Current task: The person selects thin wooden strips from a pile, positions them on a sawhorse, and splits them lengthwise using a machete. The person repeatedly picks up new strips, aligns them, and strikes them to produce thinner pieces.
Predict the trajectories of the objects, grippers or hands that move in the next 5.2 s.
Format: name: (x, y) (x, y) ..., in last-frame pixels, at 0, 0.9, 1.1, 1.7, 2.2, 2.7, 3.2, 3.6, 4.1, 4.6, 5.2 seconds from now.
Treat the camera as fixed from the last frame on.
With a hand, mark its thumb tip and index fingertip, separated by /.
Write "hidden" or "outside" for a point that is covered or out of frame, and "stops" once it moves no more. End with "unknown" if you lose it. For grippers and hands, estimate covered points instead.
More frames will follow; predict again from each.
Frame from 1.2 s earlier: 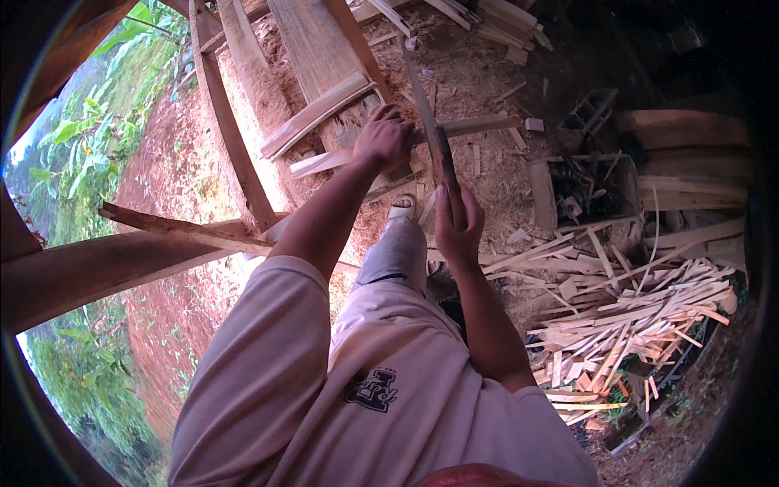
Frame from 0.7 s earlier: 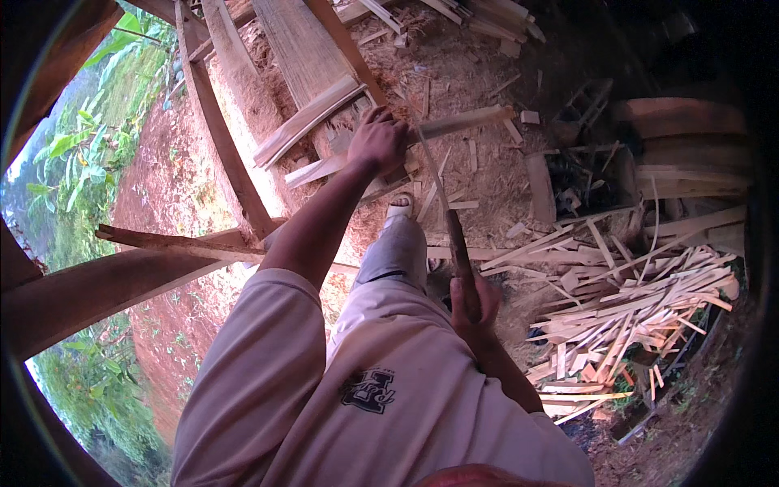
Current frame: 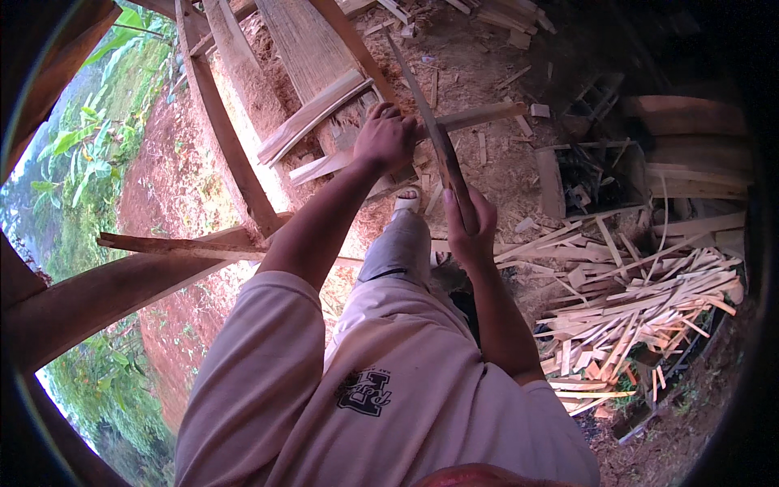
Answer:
long-bladed hand saw with wooden handle: (438, 134) (459, 219) (448, 159) (445, 179) (474, 234) (443, 141) (449, 187) (475, 242) (436, 127) (457, 207) (455, 176)
right hand: (448, 196)/(448, 197) (467, 283)/(473, 282) (458, 223)/(459, 222) (449, 242)/(451, 245) (474, 319)/(481, 306) (451, 209)/(454, 209) (449, 252)/(454, 248) (482, 328)/(487, 327) (447, 196)/(449, 206) (463, 266)/(465, 266) (464, 258)/(469, 266)

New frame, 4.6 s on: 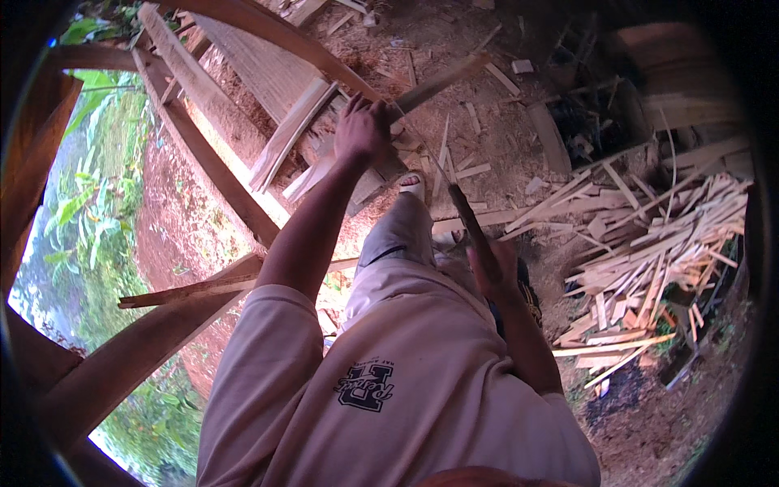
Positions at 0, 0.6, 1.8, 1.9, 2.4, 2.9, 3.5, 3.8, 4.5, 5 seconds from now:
long-bladed hand saw with wooden handle: (454, 190) (439, 164) (442, 159) (462, 193) (464, 188) (440, 156) (453, 178) (459, 183) (468, 188) (458, 185)
right hand: (472, 248)/(474, 248) (465, 246)/(473, 252) (460, 223)/(463, 223) (475, 251)/(478, 251) (488, 270)/(494, 274) (473, 233)/(485, 247) (483, 254)/(490, 258) (485, 258)/(491, 259) (490, 269)/(495, 264) (476, 267)/(480, 271)

